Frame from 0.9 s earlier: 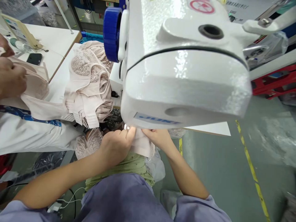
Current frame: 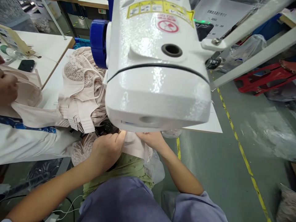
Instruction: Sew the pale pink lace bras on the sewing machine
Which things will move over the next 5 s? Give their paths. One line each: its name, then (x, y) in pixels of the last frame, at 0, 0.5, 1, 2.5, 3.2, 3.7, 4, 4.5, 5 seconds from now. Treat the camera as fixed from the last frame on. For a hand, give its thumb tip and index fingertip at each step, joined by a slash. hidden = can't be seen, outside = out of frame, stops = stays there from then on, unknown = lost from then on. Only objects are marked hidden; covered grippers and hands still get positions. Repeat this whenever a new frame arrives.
pale pink lace bra: (137, 146) (134, 145) (124, 166) (124, 157) (133, 154) (129, 159) (123, 160) (121, 159) (119, 160)
red and yellow scissors: hidden hidden (178, 120) (178, 120) (185, 104) (178, 123) (168, 160) (121, 166) (124, 170)
left hand: (120, 139)/(125, 134) (118, 140)/(115, 133) (114, 154)/(117, 158) (113, 149)/(116, 154) (115, 148)/(112, 155) (115, 148)/(117, 152) (112, 147)/(115, 150) (111, 153)/(115, 156) (113, 148)/(115, 153)
right hand: (136, 129)/(136, 132) (137, 130)/(136, 125) (116, 173)/(117, 171) (119, 151)/(119, 147) (179, 115)/(175, 106) (178, 126)/(181, 119) (170, 164)/(171, 152) (130, 168)/(127, 157) (131, 173)/(129, 160)

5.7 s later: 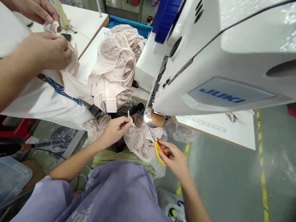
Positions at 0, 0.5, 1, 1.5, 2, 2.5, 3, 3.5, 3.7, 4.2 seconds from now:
pale pink lace bra: (141, 139) (146, 143) (156, 150) (163, 132) (161, 129) (162, 129) (156, 128) (161, 131) (162, 131) (154, 132)
red and yellow scissors: (158, 147) (197, 117) (207, 114) stops
left hand: (130, 124)/(131, 125) (133, 124)/(134, 126) (158, 135)/(151, 145) (153, 124)/(156, 120) (152, 121)/(152, 119) (151, 120)/(150, 118) (148, 120)/(148, 119) (153, 123)/(154, 123) (153, 124)/(154, 124) (145, 122)/(148, 121)
right hand: (159, 150)/(160, 142) (187, 117)/(188, 114) (164, 133)/(158, 133) (166, 111)/(166, 112) (163, 107)/(163, 102) unknown

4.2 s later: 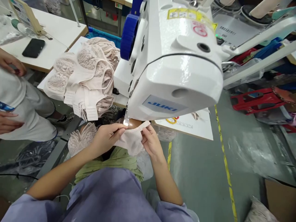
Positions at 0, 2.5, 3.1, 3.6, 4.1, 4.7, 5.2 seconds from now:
pale pink lace bra: (133, 138) (104, 159) (118, 159) (127, 168) (126, 165) (121, 167) (122, 157)
pale pink bra strap: hidden hidden hidden (163, 92) (165, 109) (138, 152) (140, 140)
left hand: (123, 129)/(127, 128) (104, 155)/(109, 154) (115, 149)/(114, 151) (125, 153)/(126, 152) (125, 149)/(120, 152) (131, 153)/(122, 159) (127, 147)/(120, 154)

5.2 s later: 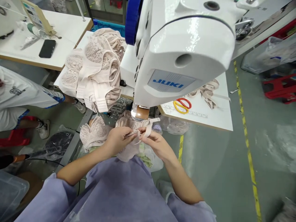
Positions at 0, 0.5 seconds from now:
pale pink lace bra: (130, 143) (139, 141)
left hand: (136, 134)/(129, 141) (139, 138)/(135, 138)
right hand: (143, 137)/(140, 137) (145, 131)/(142, 129)

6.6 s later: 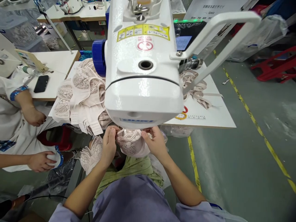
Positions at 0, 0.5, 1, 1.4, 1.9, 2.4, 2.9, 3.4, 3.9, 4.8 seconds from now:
pale pink lace bra: (132, 142) (134, 142) (141, 158) (126, 162) (123, 165) (123, 155) (124, 159) (124, 154) (123, 150) (126, 148)
pale pink bra strap: hidden (120, 132) (124, 145) (102, 155) (64, 147) (121, 161) (121, 153) (118, 146) (125, 164) (126, 153)
left hand: (112, 129)/(119, 130) (112, 129)/(117, 131) (119, 143)/(126, 147) (98, 143)/(104, 150) (27, 133)/(30, 137) (120, 168)/(120, 171) (115, 158)/(117, 156) (115, 152)/(122, 151) (123, 163)/(121, 173) (126, 154)/(127, 152)
right hand: (143, 131)/(143, 128) (141, 132)/(142, 128) (143, 146)/(142, 146) (135, 166)/(133, 167) (145, 160)/(146, 157) (125, 161)/(125, 157) (125, 153)/(127, 156) (119, 151)/(120, 152) (123, 167)/(122, 160) (129, 155)/(126, 154)

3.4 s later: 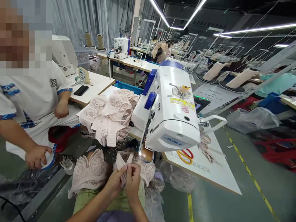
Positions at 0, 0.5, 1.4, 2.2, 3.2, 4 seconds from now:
pale pink lace bra: (134, 170) (136, 165) (139, 164) (137, 163) (143, 165) (147, 166)
pale pink bra strap: (130, 160) (134, 179) (138, 169) hidden hidden hidden
left hand: (128, 164)/(131, 166) (133, 176)/(128, 186) (138, 169)/(137, 169) (141, 177)/(139, 181) (140, 173)/(137, 176) (144, 174)/(135, 177)
right hand: (131, 165)/(129, 167) (132, 181)/(132, 173) (141, 172)/(138, 169) (142, 179)/(141, 182) (147, 179)/(148, 177) (144, 177)/(144, 181)

